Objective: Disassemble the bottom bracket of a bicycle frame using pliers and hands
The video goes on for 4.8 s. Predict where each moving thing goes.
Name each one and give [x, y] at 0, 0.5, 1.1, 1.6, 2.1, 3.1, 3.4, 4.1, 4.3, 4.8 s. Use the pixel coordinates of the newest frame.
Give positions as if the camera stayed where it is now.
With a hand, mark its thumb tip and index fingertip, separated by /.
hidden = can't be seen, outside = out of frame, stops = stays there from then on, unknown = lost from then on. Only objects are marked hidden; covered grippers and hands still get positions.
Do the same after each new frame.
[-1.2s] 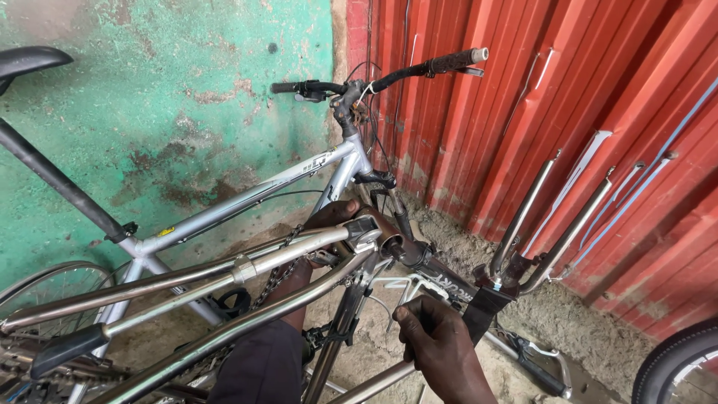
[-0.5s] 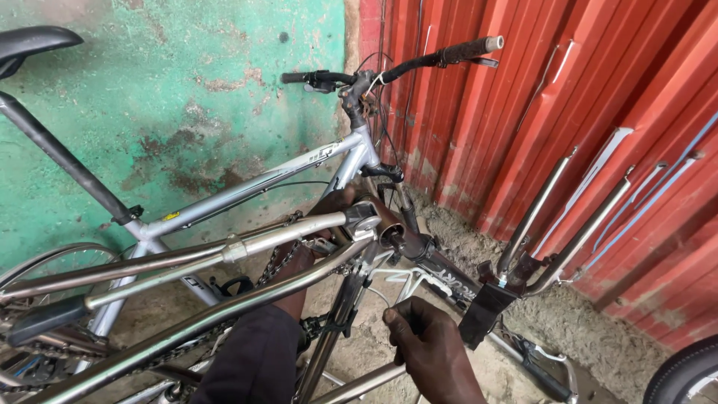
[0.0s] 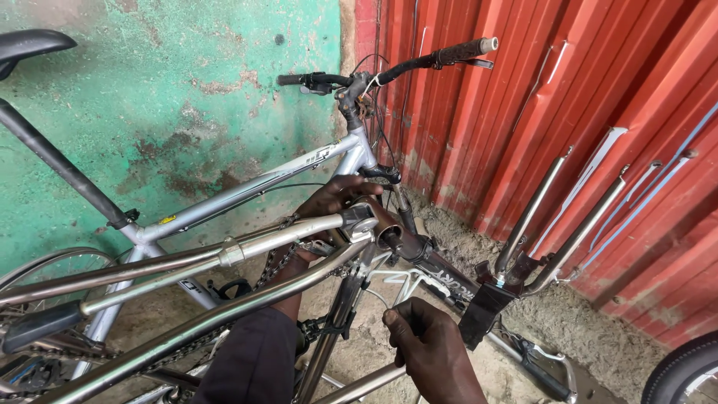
bottom bracket spindle: [390, 240] [394, 240] [393, 240] hidden hidden [341, 193] [316, 189] [250, 281] [260, 359] outside
small metal part: hidden hidden hidden hidden hidden hidden hidden [464, 343] [475, 363] hidden
left hand: [351, 203]/[364, 187] [352, 202]/[364, 193] [360, 200]/[377, 189] [320, 233]/[367, 188] [355, 201]/[372, 194] [342, 195]/[360, 184] [294, 177]/[321, 183] [236, 291]/[250, 292] [229, 360]/[258, 361] outside
right hand: [387, 315]/[390, 333] [384, 320]/[389, 340] [380, 321]/[385, 341] [377, 323]/[381, 340] [376, 322]/[382, 337] [384, 325]/[389, 341] [391, 323]/[396, 342] [465, 351]/[471, 376] [483, 374]/[486, 392] [450, 382]/[456, 392]

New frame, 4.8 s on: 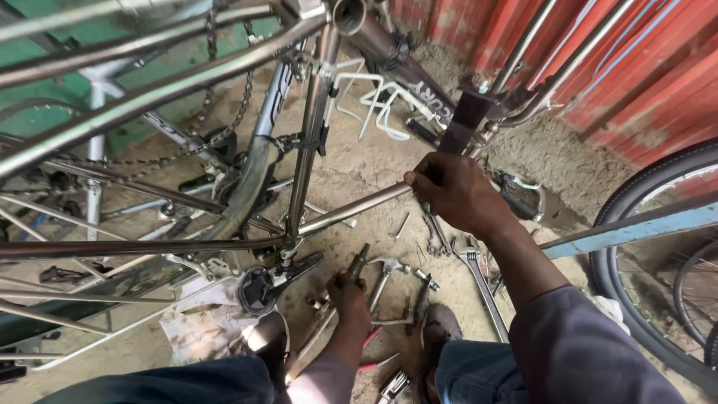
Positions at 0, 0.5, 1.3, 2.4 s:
left hand: [339, 271]/[342, 272] [362, 266]/[359, 265] [356, 239]/[360, 243] [364, 268]/[360, 282]
right hand: [413, 174]/[419, 186] [403, 185]/[412, 193] [387, 225]/[390, 220] [403, 226]/[405, 221]

